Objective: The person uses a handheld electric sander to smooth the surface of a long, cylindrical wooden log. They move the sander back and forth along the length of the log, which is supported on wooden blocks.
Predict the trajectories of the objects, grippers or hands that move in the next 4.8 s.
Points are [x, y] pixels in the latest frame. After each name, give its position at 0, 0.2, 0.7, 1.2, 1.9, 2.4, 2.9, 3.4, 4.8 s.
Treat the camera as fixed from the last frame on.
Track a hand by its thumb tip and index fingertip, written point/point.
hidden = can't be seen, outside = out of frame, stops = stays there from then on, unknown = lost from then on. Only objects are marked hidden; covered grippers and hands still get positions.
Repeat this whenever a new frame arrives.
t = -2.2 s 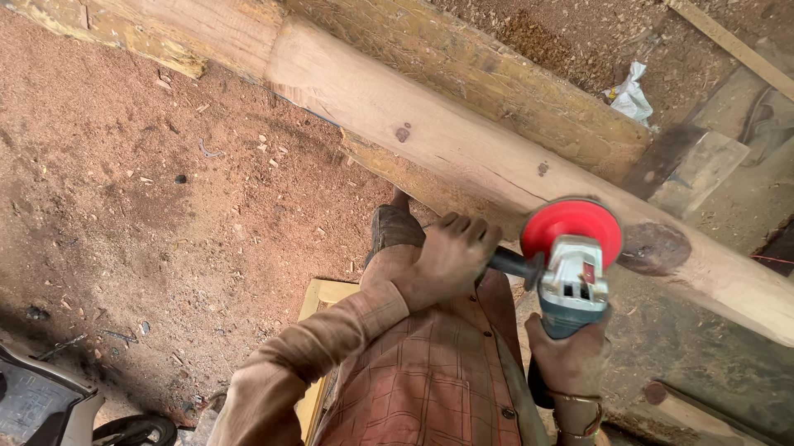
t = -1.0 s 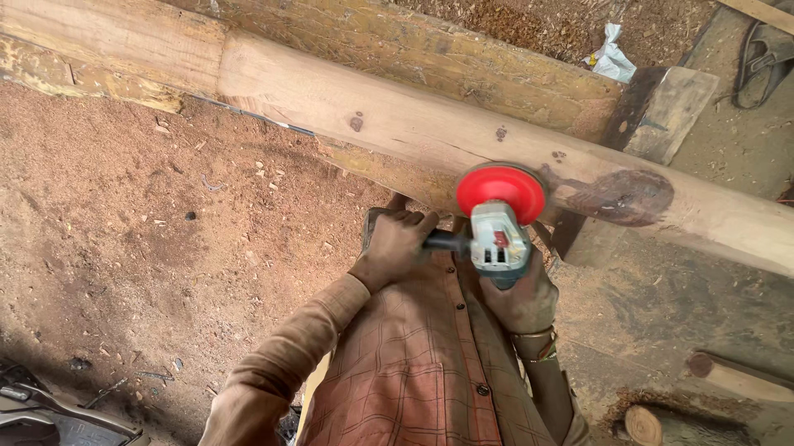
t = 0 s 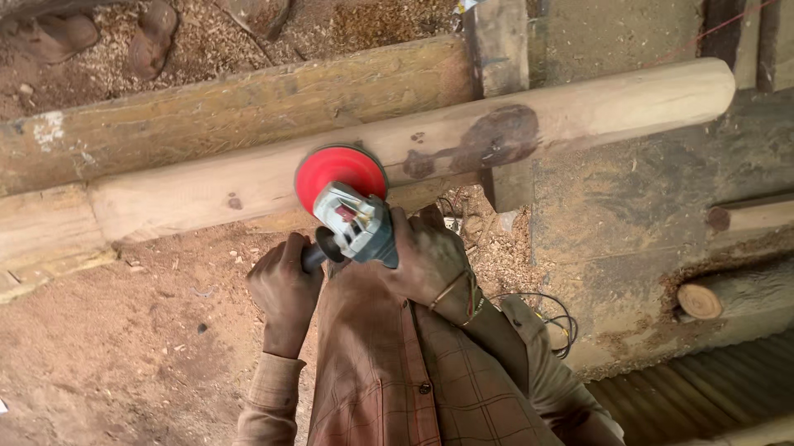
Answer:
electric sander with red disc: [349, 213] [504, 196] [647, 175] [683, 158] [741, 153] [587, 191] [389, 159] [640, 155] [572, 187]
left hand: [311, 239]/[306, 251] [444, 225]/[453, 203] [590, 207]/[624, 169] [647, 185]/[670, 157] [711, 193]/[745, 158] [548, 232]/[556, 206] [361, 205]/[350, 197] [573, 176]/[584, 154] [495, 214]/[496, 174]
right hand: [380, 265]/[397, 206] [502, 253]/[535, 204] [610, 224]/[655, 173] [647, 209]/[689, 166] [691, 194]/[711, 162] [579, 235]/[630, 178] [429, 219]/[449, 150] [610, 215]/[646, 166] [550, 247]/[582, 215]

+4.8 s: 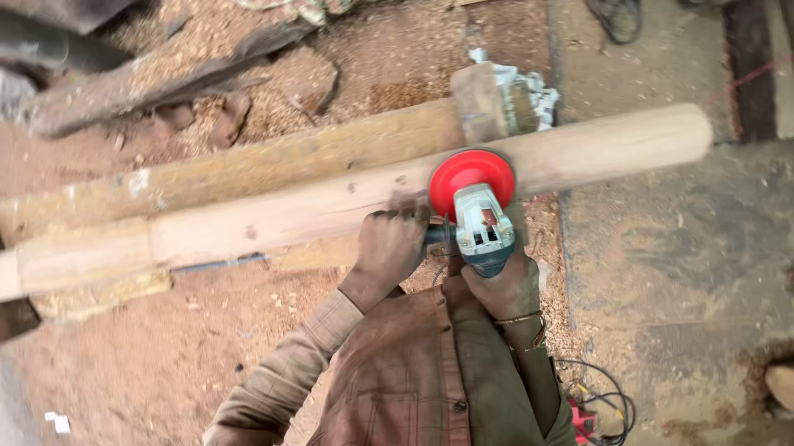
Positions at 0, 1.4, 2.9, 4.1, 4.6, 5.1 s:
electric sander with red disc: [480, 218] [287, 247] [261, 242] [256, 238] [268, 252] [269, 258]
left hand: [416, 233]/[418, 202] [284, 292]/[283, 285] [259, 292]/[260, 288] [257, 288]/[255, 281] [271, 300]/[262, 285] [270, 302]/[263, 290]
right hand: [464, 267]/[494, 244] [319, 293]/[312, 227] [299, 283]/[295, 227] [289, 277]/[288, 228] [297, 289]/[289, 234] [299, 300]/[298, 257]

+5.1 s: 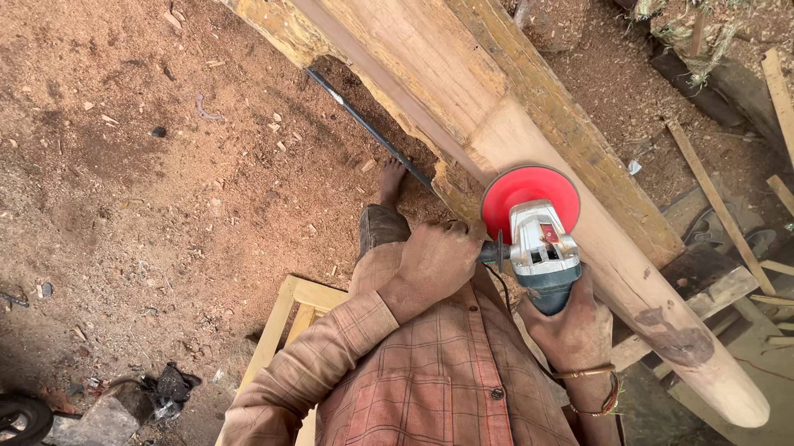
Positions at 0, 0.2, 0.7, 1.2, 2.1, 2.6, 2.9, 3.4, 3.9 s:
electric sander with red disc: [540, 238] [516, 231] [489, 223] [530, 257] [498, 193] [572, 257] [623, 322] [570, 207] [527, 189]
left hand: [468, 250]/[472, 232] [454, 249]/[452, 231] [432, 234]/[431, 218] [466, 259]/[471, 244] [431, 218]/[432, 203] [500, 261]/[501, 257] [571, 308]/[568, 308] [496, 221]/[501, 213] [449, 214]/[452, 208]
right hand: [523, 294]/[567, 270] [503, 282]/[547, 253] [485, 268]/[521, 235] [513, 307]/[555, 282] [495, 250]/[525, 216] [552, 317]/[590, 289] [574, 361]/[605, 351] [549, 270]/[591, 237] [520, 260]/[564, 217]

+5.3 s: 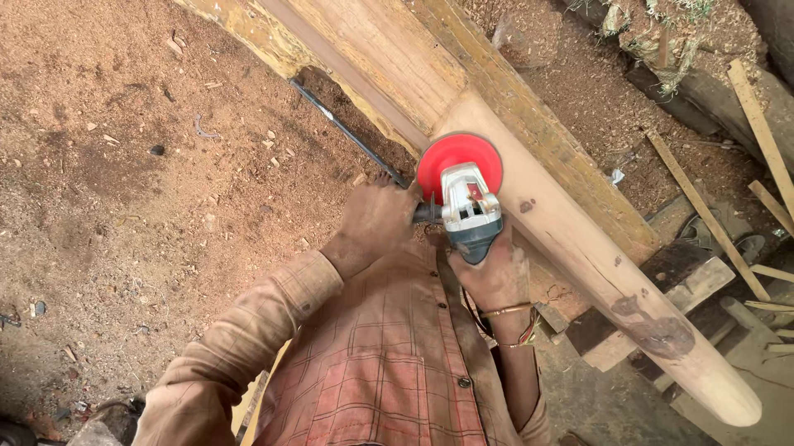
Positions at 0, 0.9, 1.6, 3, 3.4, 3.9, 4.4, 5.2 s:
electric sander with red disc: [468, 199] [592, 278] [476, 180] [556, 211] [522, 150] [535, 160] [628, 304] [565, 274]
left hand: [409, 214]/[408, 201] [549, 265]/[542, 266] [414, 203]/[417, 193] [500, 216]/[500, 218] [463, 182]/[469, 179] [470, 200]/[474, 194] [577, 293]/[573, 295] [528, 270]/[527, 258]
right hand: [455, 254]/[499, 219] [544, 302]/[576, 298] [472, 233]/[504, 204] [534, 266]/[574, 245] [526, 217]/[555, 175] [544, 228]/[572, 187] [581, 339]/[597, 335] [534, 303]/[572, 295]

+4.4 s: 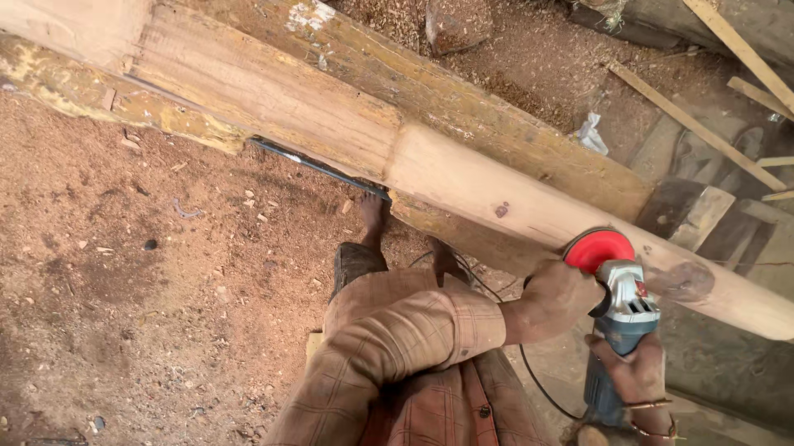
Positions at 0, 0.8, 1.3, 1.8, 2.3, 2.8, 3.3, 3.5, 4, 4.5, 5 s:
electric sander with red disc: [623, 295] [554, 279] [667, 352] [679, 357] [580, 297] [715, 368] [650, 301] [679, 343] [725, 364] [634, 338] [697, 358]
left hand: [567, 300]/[565, 303] [512, 289]/[509, 277] [641, 335]/[641, 330] [666, 332]/[672, 331] [559, 303]/[566, 294] [590, 288]/[589, 280] [640, 287]/[647, 286] [663, 320]/[682, 310] [702, 324]/[709, 322] [614, 320]/[628, 310] [668, 319]/[672, 313]
right hand: [589, 340]/[605, 329] [532, 316]/[569, 295] [641, 379]/[658, 371] [650, 372]/[659, 367] [558, 328]/[601, 315] [687, 376]/[697, 380] [628, 340]/[651, 323] [653, 371]/[671, 360] [686, 373]/[696, 375] [620, 359]/[641, 352] [664, 369]/[677, 372]

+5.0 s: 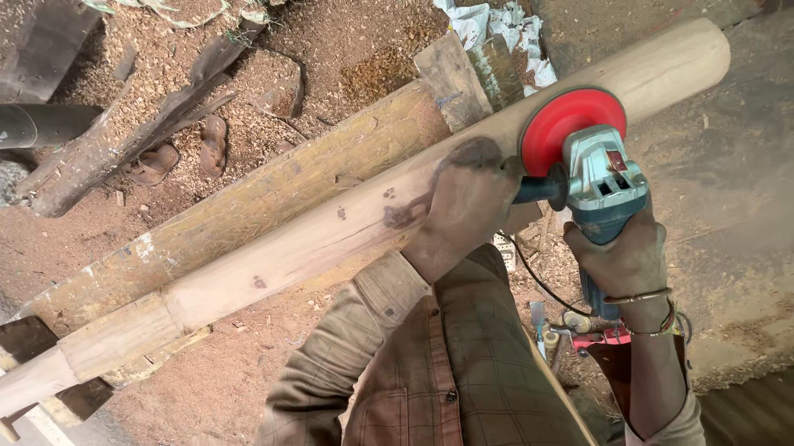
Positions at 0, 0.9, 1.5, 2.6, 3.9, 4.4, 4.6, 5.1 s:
electric sander with red disc: [599, 173] [669, 149] [446, 245] hidden [408, 238] [259, 299] [225, 345] [295, 318]
long cylindrical wooden log: [264, 266] [264, 266] [264, 266] [310, 230] [233, 287] outside stops
left hand: [499, 186]/[500, 172] [557, 158]/[559, 153] [371, 278]/[373, 261] [229, 315]/[236, 270] [215, 317]/[243, 274] [221, 368]/[214, 355] [250, 392]/[215, 388] [292, 350]/[284, 342]
right hand: [567, 226]/[610, 198] [642, 213]/[681, 176] [437, 282]/[468, 246] unknown

